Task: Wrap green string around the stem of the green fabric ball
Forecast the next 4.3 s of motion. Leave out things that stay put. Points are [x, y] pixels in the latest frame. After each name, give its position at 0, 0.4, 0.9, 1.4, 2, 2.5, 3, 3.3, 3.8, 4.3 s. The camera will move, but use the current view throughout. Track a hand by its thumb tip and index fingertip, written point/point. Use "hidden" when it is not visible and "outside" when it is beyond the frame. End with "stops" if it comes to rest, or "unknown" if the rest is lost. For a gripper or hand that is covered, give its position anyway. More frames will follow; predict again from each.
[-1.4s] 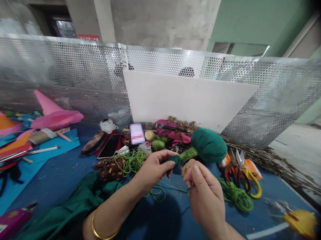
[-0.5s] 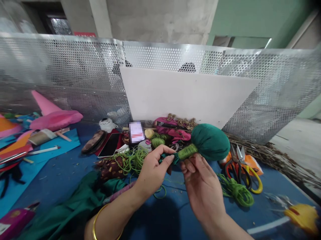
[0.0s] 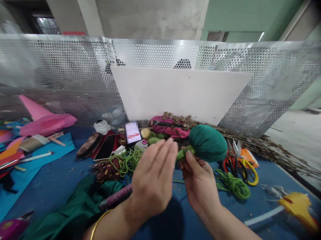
green fabric ball on a stick: [187, 151] [186, 153] [183, 155] [183, 153] [179, 147] [181, 155] [185, 171] stops
green string: [183, 173] [182, 176] [180, 176] [181, 174] [179, 170] [176, 170] [185, 161] [183, 160] [181, 159] [179, 161]
left hand: [169, 167]/[177, 147] [177, 166]/[177, 149] [174, 164]/[173, 161] [171, 165]/[173, 165] [167, 158]/[168, 160] [167, 163]/[170, 162] [173, 174]/[176, 171] [174, 174]/[177, 171] [171, 174]/[174, 173] [172, 175]/[181, 170]
right hand: [187, 153]/[187, 155] [184, 155]/[185, 157] [184, 154]/[186, 161] [185, 152]/[186, 158] [191, 155]/[188, 170] [178, 170]/[174, 186] [188, 154]/[181, 160] [187, 152]/[183, 161] [184, 153]/[182, 162] [183, 156]/[181, 167]

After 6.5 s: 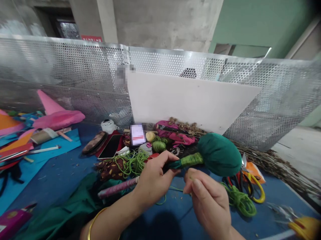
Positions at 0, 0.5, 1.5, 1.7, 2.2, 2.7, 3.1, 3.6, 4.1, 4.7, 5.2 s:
green fabric ball on a stick: [192, 160] [189, 159] [191, 157] [193, 161] [193, 177] [199, 183] [200, 183] [198, 177] [188, 164] [185, 158] [180, 152]
green string: [188, 175] [182, 175] [184, 176] [192, 176] [195, 168] [197, 172] [196, 174] [197, 166] [208, 155] [175, 180] [176, 168]
left hand: [177, 169]/[179, 163] [173, 167]/[176, 157] [174, 167]/[178, 162] [172, 170]/[180, 167] [182, 180]/[187, 178] [190, 189]/[191, 185] [191, 191]/[196, 185] [185, 179]/[188, 176] [170, 167]/[180, 163] [168, 166]/[175, 160] [167, 161]/[170, 155]
right hand: [193, 180]/[187, 197] [185, 184]/[178, 200] [189, 191]/[178, 207] [202, 183]/[191, 205] [199, 164]/[190, 174] [195, 160]/[191, 170] [192, 162]/[197, 177] [201, 158]/[201, 172] [234, 145]/[233, 161] [179, 172]/[175, 159] [180, 172]/[177, 180]

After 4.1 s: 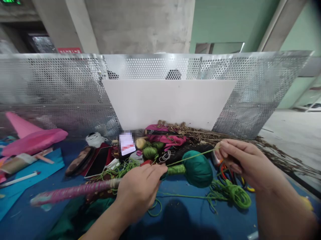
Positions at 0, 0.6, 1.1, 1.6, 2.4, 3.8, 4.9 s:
green fabric ball on a stick: [176, 170] [171, 165] [166, 159] [172, 162] [177, 165] [186, 185] [187, 188]
green string: [196, 156] [166, 189] [164, 177] [169, 182] [169, 183] [183, 175] [180, 175]
left hand: [158, 177]/[168, 170] [155, 177]/[161, 168] [153, 171]/[157, 163] [160, 175]/[163, 168] [160, 177]/[163, 174] [171, 187]/[177, 186] [177, 194]/[182, 188]
right hand: [217, 143]/[220, 158] [169, 180]/[163, 166] [168, 181]/[165, 191] [178, 208]/[165, 212] [173, 192]/[168, 217] [185, 163]/[181, 175] [178, 165]/[179, 176]

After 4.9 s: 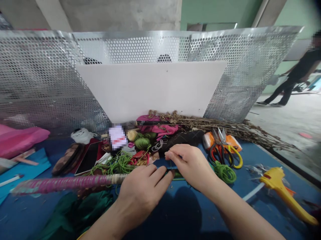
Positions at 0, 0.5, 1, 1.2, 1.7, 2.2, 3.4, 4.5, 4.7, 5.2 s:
green fabric ball on a stick: [177, 174] [168, 161] [164, 153] [161, 152] [165, 153] [166, 156] [173, 169] [178, 173] [177, 170] [164, 157]
green string: [171, 163] [184, 144] [164, 169] [158, 168] [160, 178] [162, 174] [169, 162] [171, 162] [172, 160] [182, 142]
left hand: [167, 181]/[172, 175] [147, 166]/[159, 161] [143, 165]/[152, 156] [143, 165]/[150, 155] [140, 171]/[155, 155] [143, 170]/[152, 162] [161, 174]/[166, 172] [167, 180]/[173, 173] [161, 176]/[170, 171] [140, 163]/[153, 157]
right hand: [168, 153]/[169, 164] [205, 130]/[207, 142] [170, 158]/[174, 156] [150, 172]/[150, 165] [171, 189]/[160, 205] [170, 184]/[165, 202] [173, 153]/[169, 164] [169, 152]/[167, 163] [176, 146]/[176, 157] [199, 134]/[203, 139]

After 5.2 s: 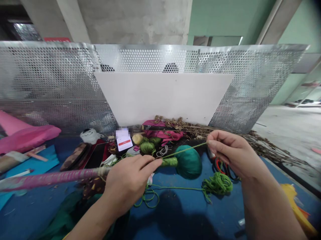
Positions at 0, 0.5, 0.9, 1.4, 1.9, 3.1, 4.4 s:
green fabric ball on a stick: [171, 162] [170, 160] [163, 153] [172, 161] [171, 159] [183, 182] [174, 163]
green string: [189, 149] [164, 173] [156, 178] [168, 179] [165, 180] [178, 166] [170, 181]
left hand: [148, 166]/[160, 162] [146, 170]/[161, 161] [142, 165]/[154, 155] [146, 175]/[158, 166] [147, 172]/[158, 162] [171, 186]/[174, 183] [153, 171]/[164, 163]
right hand: [206, 142]/[209, 147] [172, 172]/[162, 153] [164, 195]/[157, 199] [178, 190]/[173, 211] [172, 194]/[168, 216] [176, 152]/[171, 158] [179, 153]/[180, 149]

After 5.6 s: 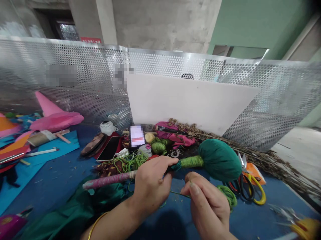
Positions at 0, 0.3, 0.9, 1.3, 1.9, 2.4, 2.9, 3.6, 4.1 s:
green fabric ball on a stick: [191, 162] [189, 162] [188, 173] [195, 182] [198, 184] [191, 168] [188, 161] [187, 159] [190, 162]
green string: [186, 177] [182, 179] [188, 169] [189, 170] [190, 169] [206, 159] [186, 182] [184, 174] [186, 175]
left hand: [167, 170]/[178, 163] [168, 168]/[177, 163] [176, 174]/[182, 173] [183, 181]/[188, 178] [187, 186]/[194, 182] [172, 168]/[182, 165] [169, 167]/[179, 160] [167, 168]/[178, 159] [171, 169]/[179, 162]
right hand: [191, 187]/[184, 201] [186, 188]/[180, 202] [196, 168]/[188, 174] [190, 163]/[182, 169] [190, 159]/[182, 163] [230, 153]/[229, 167] [190, 160]/[189, 155] [193, 183]/[183, 195] [192, 175]/[185, 190]

